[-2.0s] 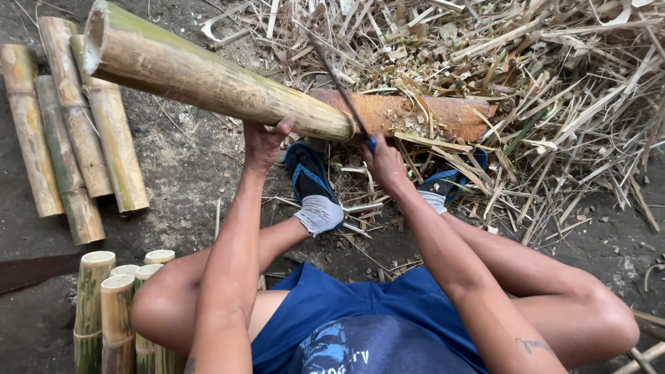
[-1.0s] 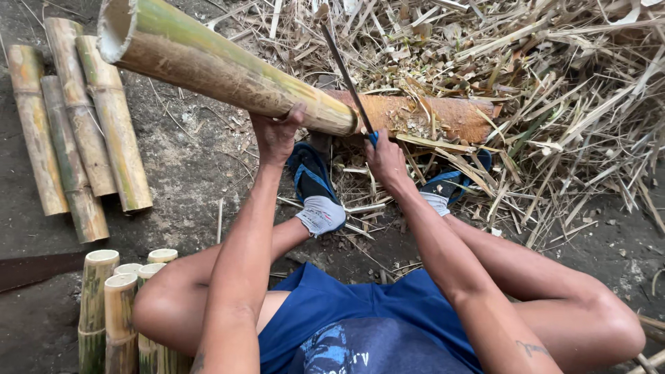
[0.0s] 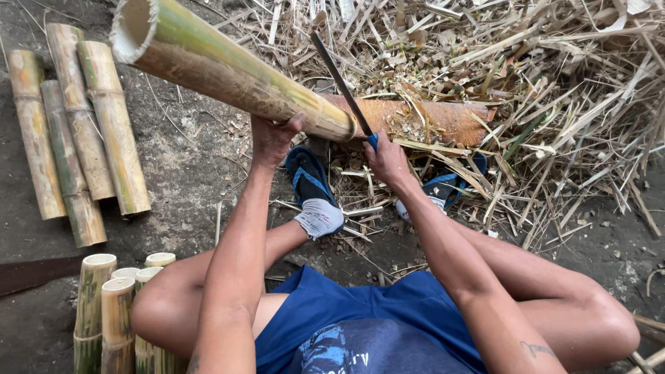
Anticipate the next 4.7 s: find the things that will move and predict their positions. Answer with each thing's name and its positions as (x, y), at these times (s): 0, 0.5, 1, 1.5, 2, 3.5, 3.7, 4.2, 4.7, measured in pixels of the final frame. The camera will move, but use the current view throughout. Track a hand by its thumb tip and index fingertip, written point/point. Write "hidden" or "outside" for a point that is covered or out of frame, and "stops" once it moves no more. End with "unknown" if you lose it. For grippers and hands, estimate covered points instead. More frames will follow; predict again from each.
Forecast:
shaved green-yellow bamboo tube: (237, 77) (222, 89) (230, 93) (229, 100) (224, 107) (223, 99) (226, 102) (223, 107) (245, 165)
machete with blue handle: (347, 96) (358, 112) (373, 82) (363, 84) (359, 83) (350, 89) (356, 85) (347, 92) (350, 115)
left hand: (303, 119)/(288, 91) (286, 118)/(235, 93) (299, 118)/(269, 97) (297, 120)/(255, 99) (289, 129)/(261, 103) (294, 121)/(250, 97) (293, 120)/(242, 104) (287, 125)/(264, 104) (239, 159)/(245, 160)
right hand: (367, 141)/(377, 140) (368, 159)/(377, 158) (376, 141)/(385, 133) (371, 145)/(380, 142) (368, 141)/(378, 136) (365, 147)/(375, 143) (367, 146)/(377, 142) (365, 147)/(376, 139) (363, 169)/(373, 165)

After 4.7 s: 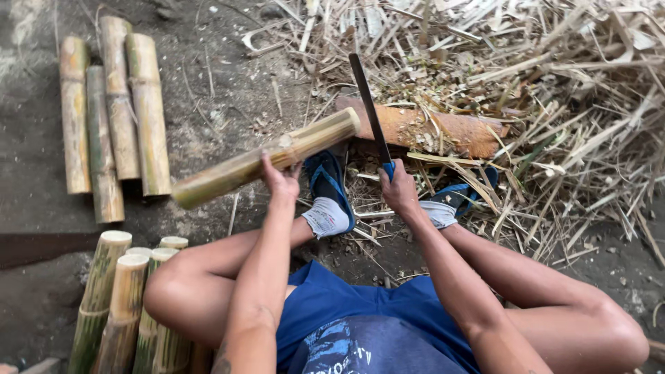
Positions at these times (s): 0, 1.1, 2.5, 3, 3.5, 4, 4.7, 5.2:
shaved green-yellow bamboo tube: (267, 159) (282, 90) (284, 55) (287, 53) (296, 53) (285, 59) (294, 62) (288, 65)
machete with blue handle: (373, 118) (369, 154) (393, 90) (390, 80) (392, 82) (408, 82) (392, 113) (401, 82)
left hand: (263, 151)/(266, 155) (305, 119)/(262, 83) (336, 88)/(276, 68) (341, 87)/(285, 64) (352, 90)/(295, 68) (339, 94)/(294, 64) (348, 99)/(307, 63) (339, 98)/(298, 70)
right hand: (381, 171)/(391, 168) (379, 195)/(387, 193) (399, 153)/(407, 150) (396, 140)/(405, 135) (395, 143)/(403, 138) (403, 144)/(413, 141) (394, 156)/(405, 154) (403, 151)/(412, 144)

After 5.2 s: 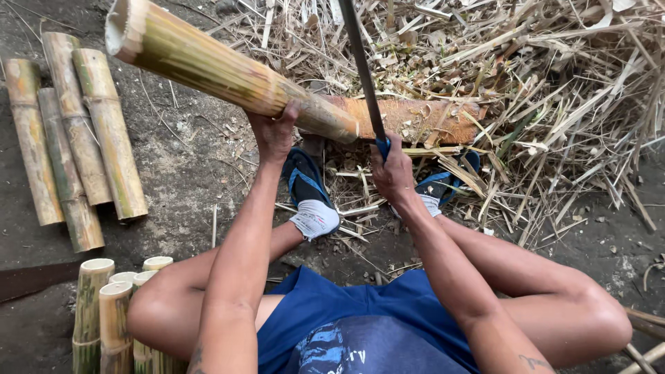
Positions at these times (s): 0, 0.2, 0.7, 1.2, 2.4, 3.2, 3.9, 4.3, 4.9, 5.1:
shaved green-yellow bamboo tube: (237, 79) (233, 83) (234, 87) (231, 91) (232, 88) (240, 84) (242, 88) (237, 90) (238, 90) (245, 87)
machete with blue handle: (365, 79) (353, 87) (354, 110) (349, 113) (351, 105) (374, 81) (369, 103) (373, 82) (367, 85) (366, 103)
left hand: (296, 108)/(251, 81) (296, 107)/(261, 85) (294, 115)/(265, 88) (293, 120)/(271, 97) (296, 113)/(242, 91) (298, 109)/(260, 87) (297, 115)/(249, 92) (289, 108)/(240, 89) (291, 112)/(252, 87) (295, 111)/(251, 85)

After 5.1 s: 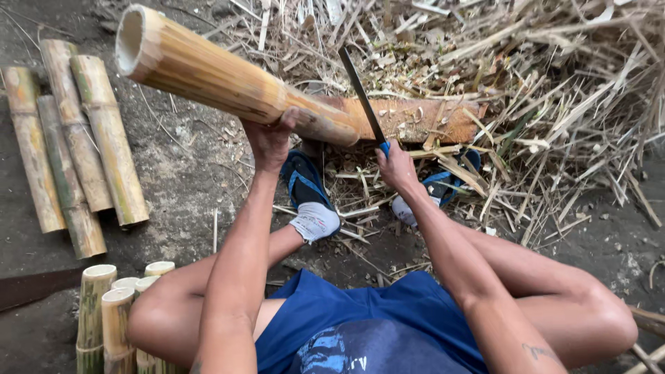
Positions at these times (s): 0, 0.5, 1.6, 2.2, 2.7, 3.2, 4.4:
machete with blue handle: (365, 102) (357, 112) (359, 90) (354, 95) (368, 100) (364, 105) (360, 94)
left hand: (293, 112)/(248, 87) (283, 121)/(224, 101) (293, 110)/(229, 96) (299, 110)/(248, 82) (300, 115)/(261, 84) (293, 115)/(267, 82) (293, 105)/(228, 84)

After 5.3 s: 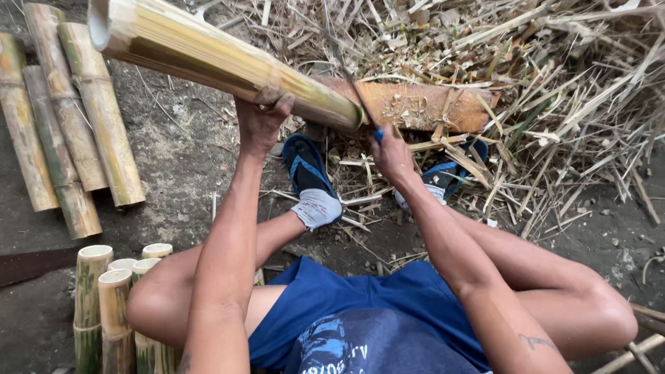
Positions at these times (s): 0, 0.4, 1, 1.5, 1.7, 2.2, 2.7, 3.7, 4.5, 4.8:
shaved green-yellow bamboo tube: (231, 70) (237, 74) (234, 70) (238, 75) (240, 71) (242, 74) (229, 80) (231, 79) (230, 92) (233, 91)
machete with blue handle: (354, 86) (365, 71) (376, 70) (360, 75) (389, 66) (374, 68) (365, 101) (379, 69) (385, 66) (369, 79)
left hand: (293, 100)/(274, 80) (294, 101)/(268, 86) (291, 93)/(245, 71) (292, 100)/(260, 75) (297, 98)/(256, 69) (296, 104)/(273, 74) (279, 97)/(223, 82) (287, 106)/(262, 81) (290, 110)/(243, 89) (293, 110)/(244, 89)
right hand: (373, 139)/(384, 134) (377, 138)/(386, 135) (383, 139)/(391, 131) (379, 133)/(387, 133) (386, 128)/(397, 124) (383, 133)/(391, 130) (375, 151)/(386, 148) (381, 129)/(388, 127) (383, 129)/(392, 124) (377, 134)/(387, 132)

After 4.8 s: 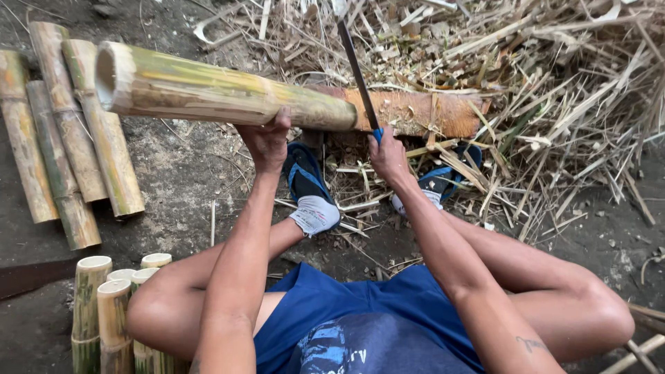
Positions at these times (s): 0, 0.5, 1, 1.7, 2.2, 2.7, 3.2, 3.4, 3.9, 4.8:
shaved green-yellow bamboo tube: (226, 98) (226, 98) (227, 102) (236, 106) (238, 107) (97, 185) (64, 353) outside outside outside
machete with blue handle: (361, 83) (361, 75) (359, 101) (354, 88) (362, 91) (288, 103) (101, 211) (74, 270) (72, 283) (130, 197)
left hand: (286, 115)/(238, 95) (285, 121)/(265, 99) (278, 118)/(234, 90) (289, 128)/(262, 101) (287, 124)/(269, 110) (185, 157)/(95, 131) (115, 319)/(54, 291) (137, 344)/(87, 325) (140, 311)/(123, 293) (149, 186)/(153, 186)
right hand: (370, 137)/(381, 135) (375, 134)/(382, 135) (369, 149)/(379, 146) (371, 133)/(380, 132) (375, 140)/(384, 141) (334, 157)/(348, 149) (190, 227)/(197, 209) (147, 261)/(138, 237) (137, 272)/(126, 249) (179, 210)/(188, 195)

